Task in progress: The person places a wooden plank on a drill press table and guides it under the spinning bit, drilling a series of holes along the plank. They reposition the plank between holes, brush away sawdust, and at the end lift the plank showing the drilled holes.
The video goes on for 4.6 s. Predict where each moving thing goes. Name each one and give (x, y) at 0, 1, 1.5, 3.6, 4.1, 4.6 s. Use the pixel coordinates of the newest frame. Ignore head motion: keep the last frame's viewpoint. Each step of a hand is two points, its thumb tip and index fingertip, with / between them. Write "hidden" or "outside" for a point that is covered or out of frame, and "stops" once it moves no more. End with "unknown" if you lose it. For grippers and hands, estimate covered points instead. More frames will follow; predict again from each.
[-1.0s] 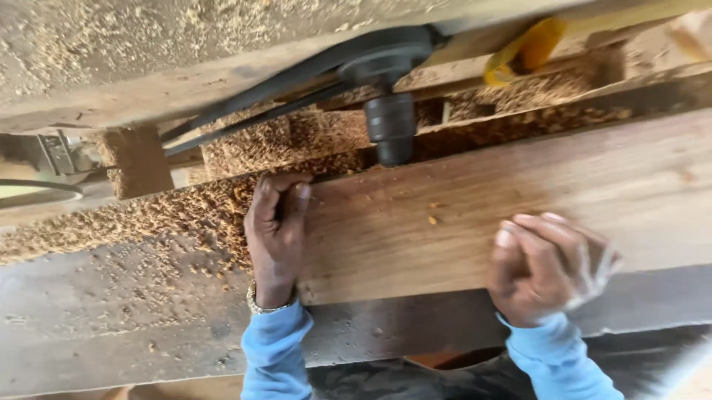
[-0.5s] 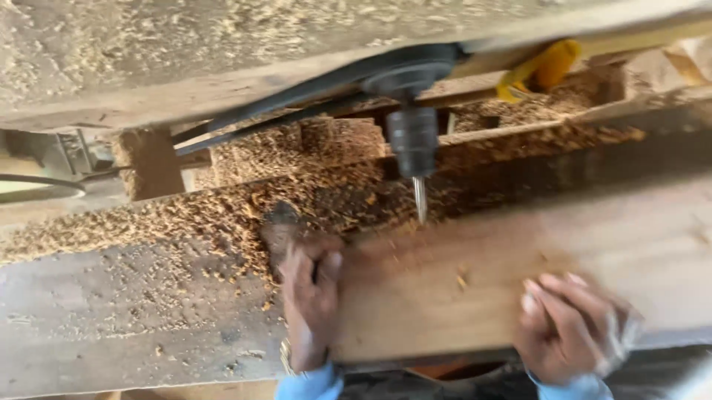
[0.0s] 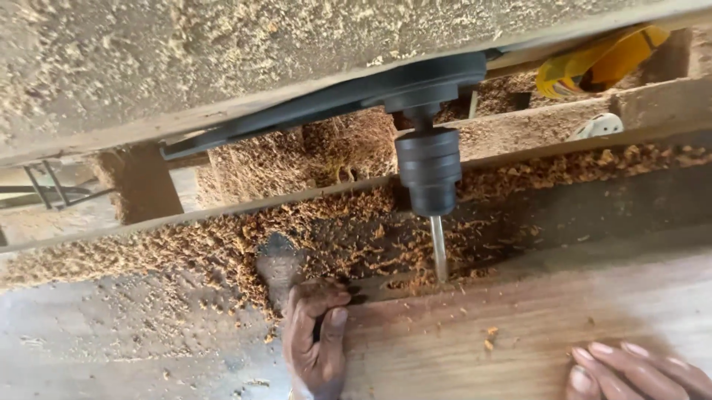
long wooden plank: (545, 331) outside outside outside outside outside
left hand: (339, 305)/(341, 297) (365, 329)/(366, 316) outside unknown
right hand: (588, 356)/(595, 364) outside outside outside outside outside

